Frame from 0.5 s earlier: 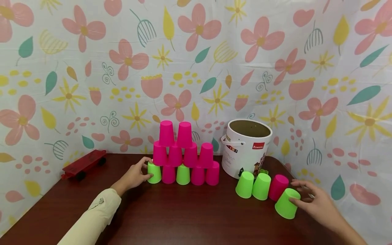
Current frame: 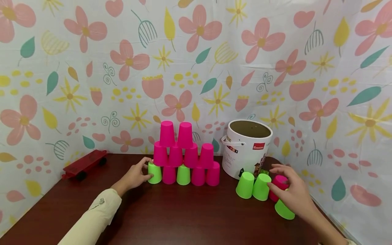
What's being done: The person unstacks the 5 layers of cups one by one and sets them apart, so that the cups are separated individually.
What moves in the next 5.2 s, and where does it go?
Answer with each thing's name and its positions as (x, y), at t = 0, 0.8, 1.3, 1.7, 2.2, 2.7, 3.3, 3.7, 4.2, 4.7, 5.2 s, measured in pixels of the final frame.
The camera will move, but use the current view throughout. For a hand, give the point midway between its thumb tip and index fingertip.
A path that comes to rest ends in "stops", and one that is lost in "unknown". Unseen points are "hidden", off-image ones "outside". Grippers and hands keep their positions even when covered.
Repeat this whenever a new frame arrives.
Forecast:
pink plastic cup: (184, 135) (184, 135) (184, 135) (184, 135) (185, 136) (188, 141) (197, 153) (204, 166) (220, 183) (239, 195) (259, 205)
right hand: (276, 177) (229, 153) (205, 136) (194, 129) (191, 133) (193, 136) (204, 150) (213, 162) (228, 178) (247, 191) (265, 199)

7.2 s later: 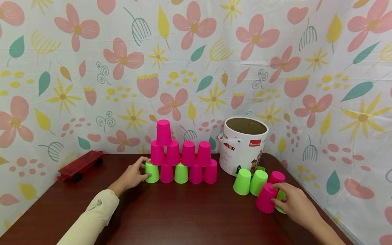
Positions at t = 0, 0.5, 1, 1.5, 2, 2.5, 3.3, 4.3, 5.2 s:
pink plastic cup: (164, 133) (164, 133) (164, 133) (164, 133) (164, 133) (164, 133) (163, 133) (187, 149) (225, 172)
right hand: (277, 196) (279, 191) (267, 181) (239, 168) (214, 157) (191, 142) (168, 127) (194, 143) (232, 169)

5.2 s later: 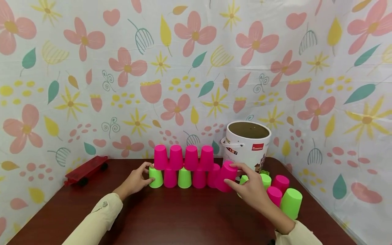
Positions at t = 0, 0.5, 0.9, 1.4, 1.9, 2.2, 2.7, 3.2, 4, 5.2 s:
pink plastic cup: (227, 176) (236, 187) (241, 190) (243, 192) (245, 194) (245, 195) (244, 195) (238, 196) stops
right hand: (234, 173) (244, 184) (250, 189) (252, 192) (254, 193) (255, 195) (258, 195) (257, 186) (222, 160) (213, 153)

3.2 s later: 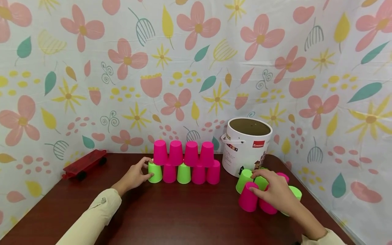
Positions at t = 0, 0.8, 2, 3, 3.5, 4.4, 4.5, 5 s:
pink plastic cup: (206, 154) (206, 154) (206, 155) (216, 168) (224, 182) stops
right hand: (257, 184) (223, 157) (213, 150) (222, 164) (231, 178) (233, 178) stops

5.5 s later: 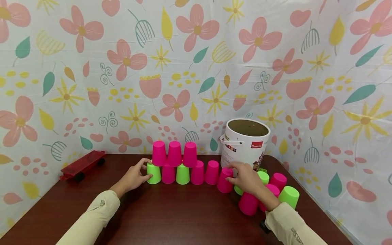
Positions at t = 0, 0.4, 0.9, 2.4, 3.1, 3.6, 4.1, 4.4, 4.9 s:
pink plastic cup: (248, 203) (248, 203) (248, 203) (251, 202) (251, 196) stops
right hand: (233, 174) (233, 174) (235, 174) (251, 189) (223, 169) (206, 158) (196, 150) (195, 151) (199, 153)

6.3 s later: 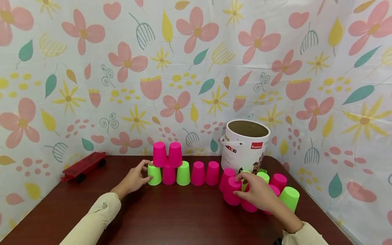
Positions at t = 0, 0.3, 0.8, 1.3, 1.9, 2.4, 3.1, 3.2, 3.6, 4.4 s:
pink plastic cup: (175, 154) (175, 154) (175, 154) (175, 154) (175, 154) (175, 154) (176, 156) (177, 156) (184, 162) (205, 184)
right hand: (241, 188) (240, 189) (241, 190) (240, 188) (212, 179) (189, 160) (181, 151) (181, 152) (188, 157) (212, 180)

